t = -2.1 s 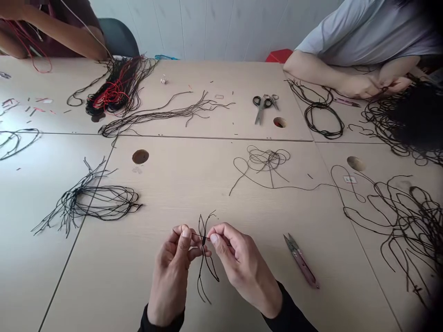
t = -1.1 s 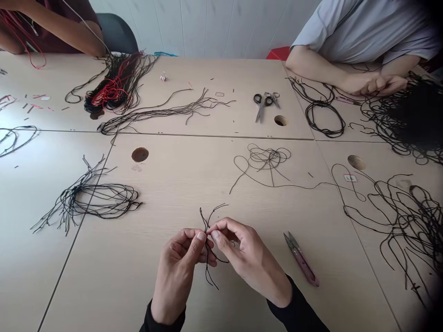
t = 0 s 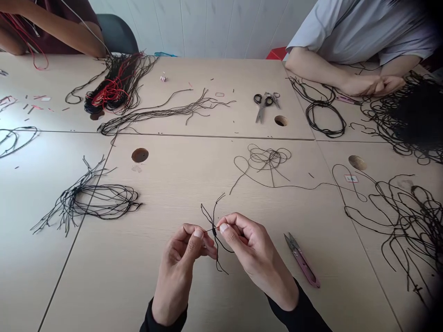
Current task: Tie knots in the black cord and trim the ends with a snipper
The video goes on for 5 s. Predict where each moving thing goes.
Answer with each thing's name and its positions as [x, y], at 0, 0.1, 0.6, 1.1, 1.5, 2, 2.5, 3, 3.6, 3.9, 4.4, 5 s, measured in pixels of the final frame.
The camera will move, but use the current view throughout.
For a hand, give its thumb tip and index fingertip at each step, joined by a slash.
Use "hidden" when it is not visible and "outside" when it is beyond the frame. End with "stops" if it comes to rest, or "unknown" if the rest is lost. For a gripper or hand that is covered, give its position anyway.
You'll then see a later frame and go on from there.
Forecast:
small knotted black cord loop: [215, 232] [215, 232] [212, 234] [212, 234] [213, 234] [212, 234] [210, 233] [207, 234] [203, 237] [210, 228] [209, 231] [214, 231]
left hand: [201, 230]/[206, 243] [201, 229]/[206, 242] [198, 229]/[204, 244] [197, 230]/[203, 243] [198, 229]/[205, 242] [199, 228]/[204, 241] [210, 230]/[211, 238] [206, 230]/[209, 239] [198, 231]/[200, 241] [199, 231]/[214, 240] [206, 230]/[208, 244] [213, 230]/[219, 242]
right hand: [221, 224]/[219, 236] [221, 224]/[218, 236] [219, 226]/[217, 238] [219, 226]/[217, 239] [221, 227]/[220, 240] [220, 227]/[219, 241] [218, 228]/[213, 232] [214, 233]/[209, 235] [217, 234]/[214, 247] [218, 223]/[216, 235] [241, 221]/[235, 223] [219, 228]/[221, 238]

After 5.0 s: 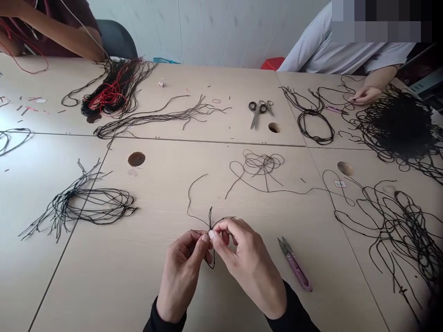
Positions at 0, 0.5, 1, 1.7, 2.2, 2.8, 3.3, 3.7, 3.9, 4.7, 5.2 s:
small knotted black cord loop: [210, 235] [210, 237] [211, 238] [214, 244] [211, 235] [211, 221] [211, 220] [212, 223] [211, 222] [215, 219] [217, 217]
left hand: [209, 235]/[215, 246] [208, 233]/[212, 248] [211, 236]/[214, 246] [215, 239]/[218, 249] [216, 229]/[212, 227] [211, 219]/[209, 212] [213, 219]/[213, 204] [213, 218]/[211, 198] [212, 218]/[206, 194] [213, 215]/[219, 208] [215, 216]/[216, 205]
right hand: [215, 232]/[217, 243] [218, 238]/[218, 241] [217, 242]/[219, 244] [218, 239]/[215, 242] [220, 230]/[214, 229] [222, 217]/[219, 219] [221, 217]/[217, 215] [220, 217]/[216, 221] [221, 217]/[217, 218] [217, 214]/[214, 224] [220, 219]/[225, 233]

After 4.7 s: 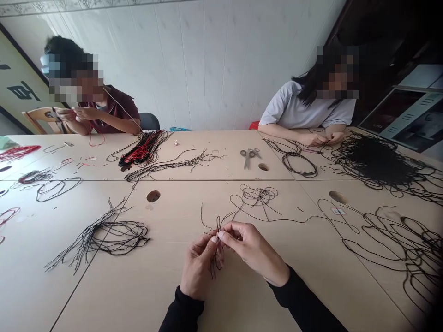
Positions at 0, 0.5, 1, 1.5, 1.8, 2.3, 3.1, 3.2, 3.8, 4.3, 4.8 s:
left hand: [217, 236]/[223, 231] [219, 238]/[220, 231] [221, 239]/[222, 237] [218, 236]/[219, 239] [219, 237]/[218, 240] [220, 237]/[219, 235] [218, 236]/[218, 242] stops
right hand: [219, 231]/[218, 243] [223, 239]/[229, 254] [222, 238]/[226, 247] [222, 238]/[223, 245] [221, 240]/[221, 246] [221, 240]/[220, 245] [218, 240]/[221, 247] [219, 240]/[218, 246] [223, 232]/[215, 225] [222, 233]/[215, 227] [221, 236]/[220, 240]

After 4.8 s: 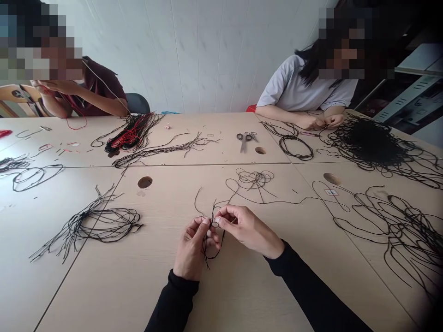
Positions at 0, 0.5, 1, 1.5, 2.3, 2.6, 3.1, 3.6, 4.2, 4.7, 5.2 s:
left hand: [212, 218]/[211, 223] [215, 222]/[215, 220] [215, 221]/[214, 224] [214, 221]/[215, 223] [212, 219]/[212, 224] [209, 218]/[207, 222] [194, 213]/[195, 216] [214, 221]/[210, 222] [206, 216]/[204, 220] [201, 214]/[206, 217] [214, 221]/[211, 224]
right hand: [216, 219]/[215, 223] [216, 217]/[219, 229] [215, 217]/[220, 231] [215, 220]/[217, 232] [213, 222]/[213, 227] [215, 219]/[215, 226] [217, 218]/[218, 225] [217, 218]/[219, 225] [217, 216]/[215, 218] [218, 216]/[217, 220] [215, 217]/[216, 223]

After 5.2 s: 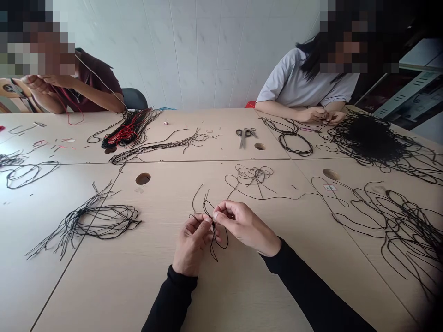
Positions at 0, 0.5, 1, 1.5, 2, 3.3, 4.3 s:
small knotted black cord loop: [213, 220] [213, 220] [211, 219] [211, 218] [207, 219] stops
left hand: [213, 217]/[210, 220] [216, 218]/[215, 223] [209, 214]/[210, 222] [208, 213]/[210, 218] [204, 212]/[203, 221] [209, 212]/[209, 221] [200, 209]/[205, 215]

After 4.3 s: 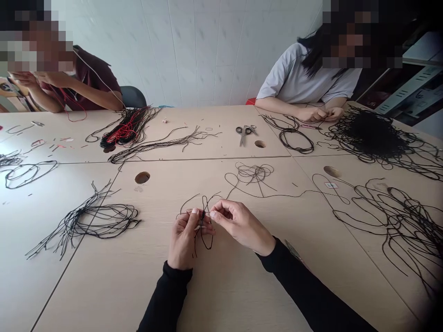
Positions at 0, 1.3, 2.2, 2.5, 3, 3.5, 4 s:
small knotted black cord loop: [204, 216] [207, 216] [206, 215] [207, 216] [213, 216] [210, 213] [207, 217]
left hand: [200, 208]/[205, 214] [204, 211]/[204, 217] [203, 209]/[205, 213] [205, 209]/[207, 216] [217, 215]/[218, 221] [213, 212]/[212, 219] [204, 209]/[204, 217]
right hand: [211, 213]/[211, 220] [213, 211]/[212, 217] [214, 210]/[212, 213] [212, 208]/[211, 213] [213, 203]/[214, 214] [212, 209]/[212, 214] [211, 212]/[214, 223]

